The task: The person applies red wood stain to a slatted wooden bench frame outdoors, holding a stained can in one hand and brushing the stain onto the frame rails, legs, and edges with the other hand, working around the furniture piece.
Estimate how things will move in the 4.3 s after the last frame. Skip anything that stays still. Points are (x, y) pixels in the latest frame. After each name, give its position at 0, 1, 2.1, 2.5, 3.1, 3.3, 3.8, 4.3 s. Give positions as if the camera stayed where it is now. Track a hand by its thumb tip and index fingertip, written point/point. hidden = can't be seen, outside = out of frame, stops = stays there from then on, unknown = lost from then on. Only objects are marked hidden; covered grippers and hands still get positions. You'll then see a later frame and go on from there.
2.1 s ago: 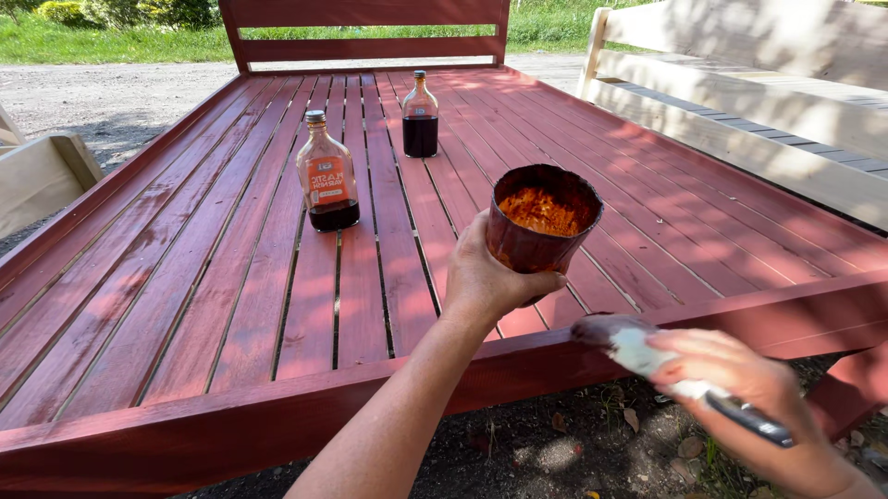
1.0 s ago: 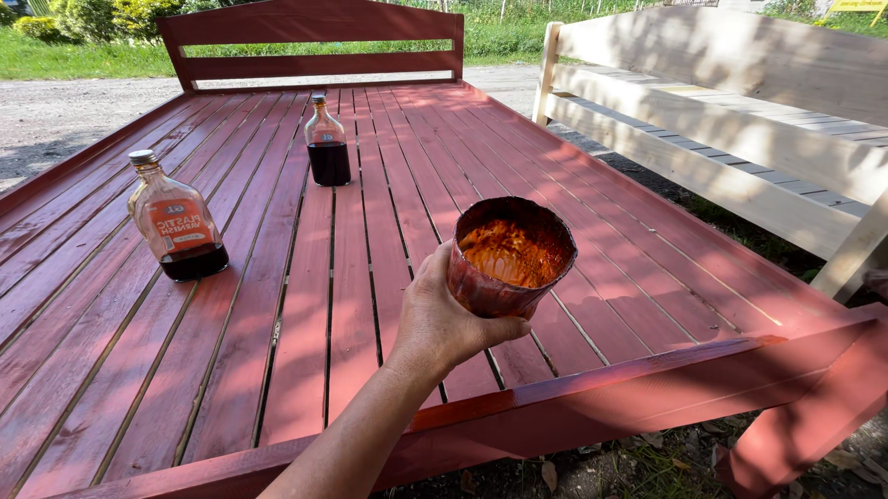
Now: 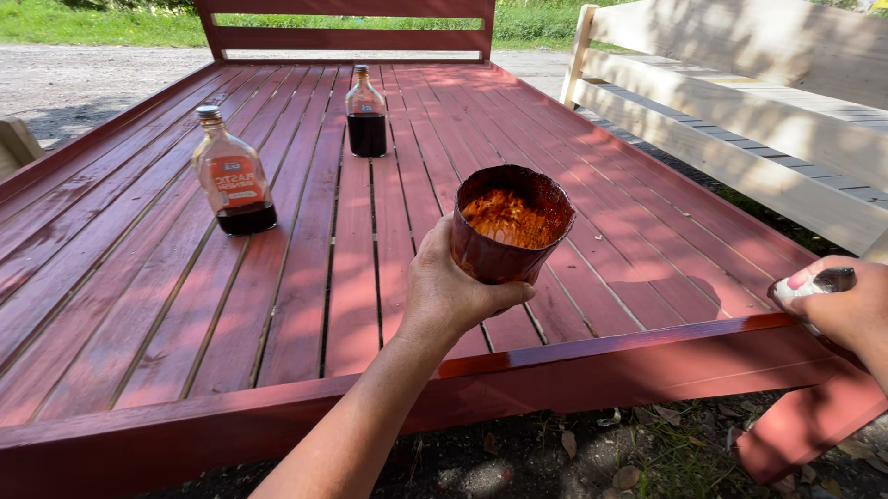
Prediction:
stain-covered can: (511, 226) (264, 216) (516, 233) (534, 227) (572, 233) (586, 233) (594, 236) (604, 235)
paintbrush with white and black handle: (805, 288) (404, 332) (797, 361) (724, 397) (882, 337) (878, 356) (855, 399) (808, 398)
left hand: (530, 292)/(473, 215) (308, 285)/(233, 218) (539, 301)/(481, 230) (555, 299)/(503, 223) (591, 305)/(536, 233) (605, 304)/(548, 232) (614, 303)/(561, 233) (624, 306)/(570, 231)
right hand: (748, 302)/(768, 296) (395, 335)/(406, 318) (748, 353)/(769, 347) (699, 404)/(710, 410) (874, 321)/(863, 320) (853, 353)/(859, 351) (830, 393)/(837, 396) (785, 395)/(802, 404)

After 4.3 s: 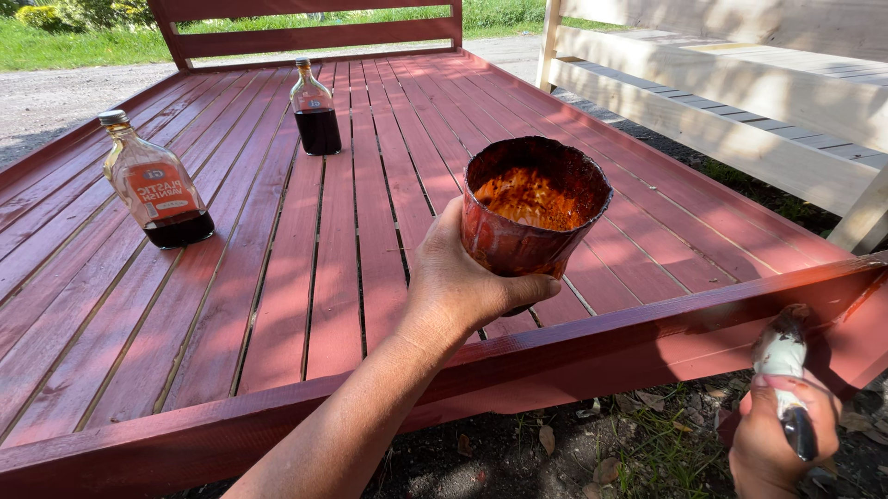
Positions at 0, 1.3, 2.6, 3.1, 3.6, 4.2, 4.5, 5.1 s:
stain-covered can: (533, 208) (238, 215) (353, 215) (364, 224) (253, 203) outside outside outside
paintbrush with white and black handle: (784, 371) (386, 477) (730, 380) (676, 402) (456, 394) (64, 378) outside outside
left hand: (555, 285)/(500, 207) (283, 299)/(211, 222) (390, 299)/(320, 215) (396, 304)/(336, 222) (290, 284)/(218, 210) outside outside outside
right hand: (759, 370)/(777, 378) outside (707, 371)/(719, 372) (659, 416)/(673, 419) (609, 328)/(619, 317) (34, 391)/(55, 361) outside outside

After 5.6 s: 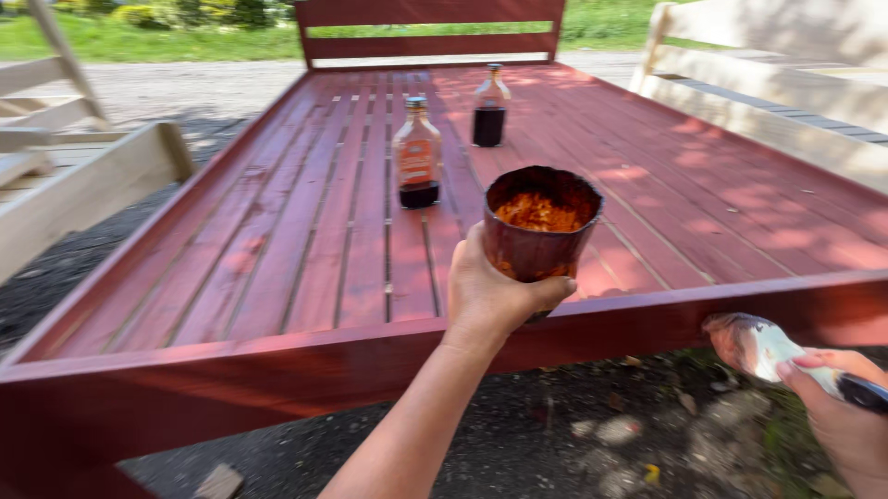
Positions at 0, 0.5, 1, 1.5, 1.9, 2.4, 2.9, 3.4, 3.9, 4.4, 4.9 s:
stain-covered can: (540, 225) (732, 281) (735, 326) (706, 338) (677, 339) (663, 333) (759, 314) (869, 303) outside outside outside
paintbrush with white and black handle: (780, 358) outside (795, 303) (742, 305) (700, 301) (681, 305) outside outside outside outside outside
left hand: (568, 284)/(509, 231) (745, 356)/(704, 266) (748, 403)/(708, 286) (728, 414)/(691, 304) (701, 414)/(674, 307) (681, 389)/(655, 305) (767, 381)/(737, 290) outside/(839, 286) outside outside outside
right hand: (783, 363)/(799, 369) outside (782, 326)/(788, 298) (698, 326)/(698, 301) (674, 344)/(663, 312) (694, 325)/(669, 297) outside outside outside outside outside

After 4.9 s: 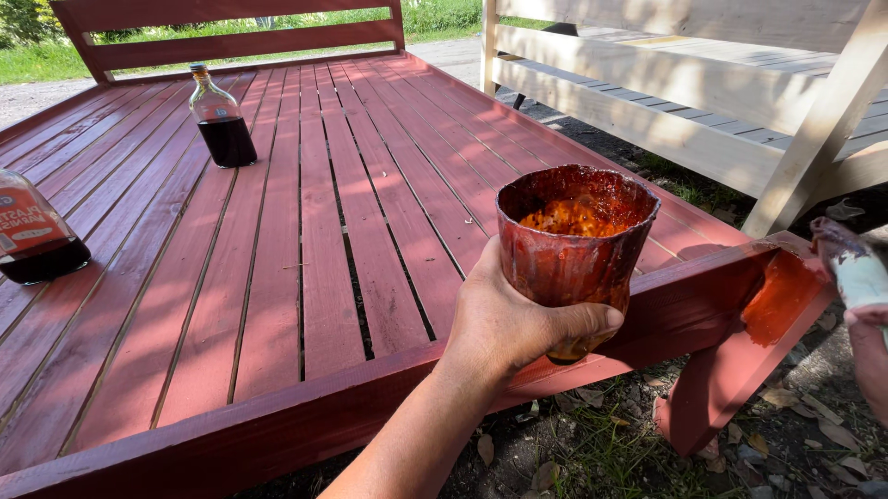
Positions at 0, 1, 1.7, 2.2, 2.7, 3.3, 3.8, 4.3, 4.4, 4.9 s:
stain-covered can: (574, 241) (696, 389) (650, 453) (609, 458) (608, 465) (591, 464) (603, 469) (599, 465) (593, 467) (585, 455)
paintbrush with white and black handle: (857, 273) (737, 468) (684, 392) (671, 424) (710, 399) (677, 416) (694, 433) (732, 418) (705, 419) (688, 412)
left hand: (618, 319)/(553, 237) (702, 483)/(663, 361) outside/(605, 413) outside/(574, 418) outside/(575, 426) outside/(561, 437) outside/(571, 431) outside/(569, 429) outside/(564, 435) outside/(555, 424)
right hand: (828, 300)/(836, 306) (701, 432)/(722, 403) (695, 440)/(688, 402) (658, 460)/(648, 429) (699, 410)/(707, 411) (673, 429)/(675, 421) (699, 456)/(698, 437) (732, 439)/(743, 430) (704, 439)/(708, 427) (682, 423)/(685, 414)

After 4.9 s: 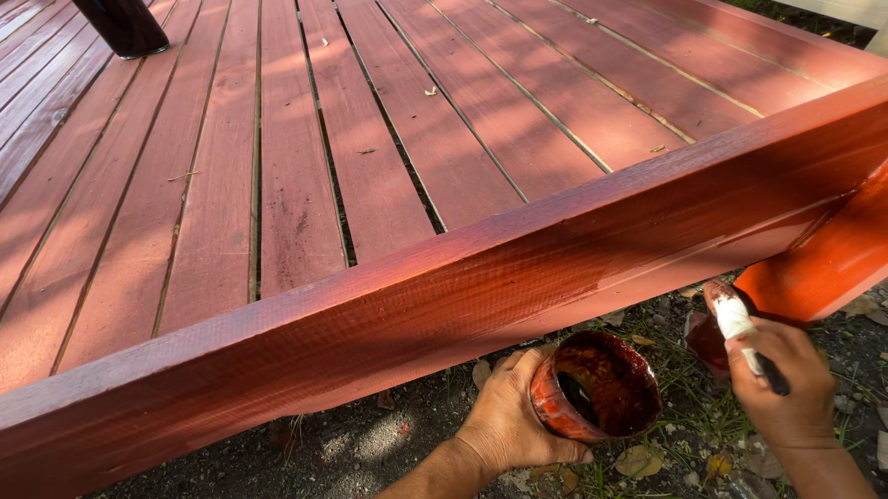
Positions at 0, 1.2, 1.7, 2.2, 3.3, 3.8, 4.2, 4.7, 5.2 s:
stain-covered can: (597, 388) (611, 397) (629, 403) (592, 395) (631, 393) (646, 407) (653, 421) (635, 400) (629, 406)
paintbrush with white and black handle: (737, 328) (736, 365) outside (827, 308) (786, 406) (792, 399) outside outside (792, 417)
left hand: (589, 468)/(560, 350) (601, 487)/(570, 353) outside/(589, 349) (588, 489)/(557, 353) (624, 475)/(587, 345) (641, 497)/(605, 357) outside/(609, 365) (633, 497)/(595, 348) (616, 491)/(580, 351)
right hand: (726, 342)/(733, 331) (737, 398)/(734, 376) outside (814, 364)/(785, 356) (792, 396)/(829, 412) (808, 390)/(836, 398) outside outside (818, 402)/(844, 408)

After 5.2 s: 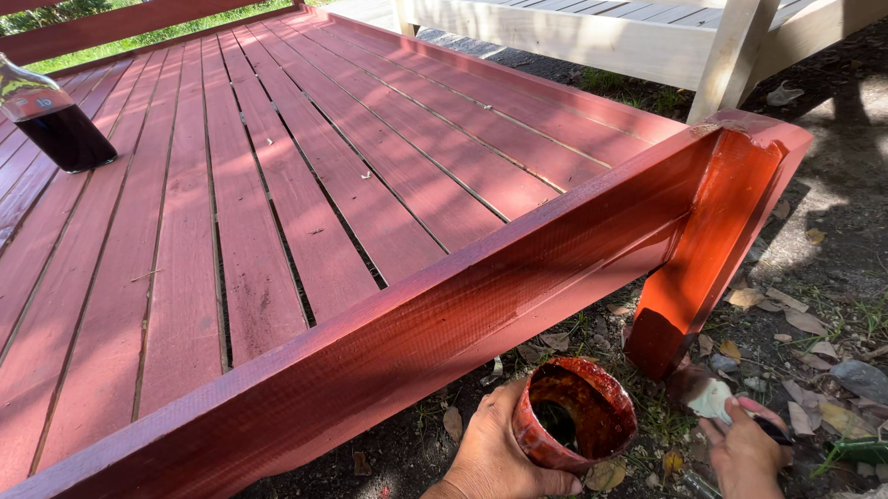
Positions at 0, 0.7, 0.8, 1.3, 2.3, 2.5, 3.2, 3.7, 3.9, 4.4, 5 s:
stain-covered can: (574, 414) (607, 389) (607, 378) (608, 341) (630, 330) (629, 334) (628, 342) (632, 345) (645, 332) (627, 341) (606, 341)
paintbrush with white and black handle: (717, 402) (806, 254) (824, 219) (887, 145) (771, 135) (828, 161) (833, 171) (780, 169) (772, 173) (846, 131) (853, 144)
left hand: (575, 493)/(529, 375) (624, 427)/(574, 325) (622, 418)/(573, 319) (622, 392)/(578, 303) (613, 378)/(564, 298) (624, 387)/(566, 299) (649, 407)/(596, 306) (644, 439)/(600, 304) (660, 435)/(600, 297) (651, 443)/(590, 302) (628, 443)/(582, 307)
right hand: (731, 385)/(752, 386) (821, 252)/(855, 253) (838, 224)/(872, 223) (865, 168)/(887, 174) (796, 164)/(783, 160) (850, 183)/(837, 177) (854, 217)/(834, 212) (808, 222)/(777, 238) (779, 244)/(769, 254) (857, 171)/(858, 154) (846, 163)/(868, 168)

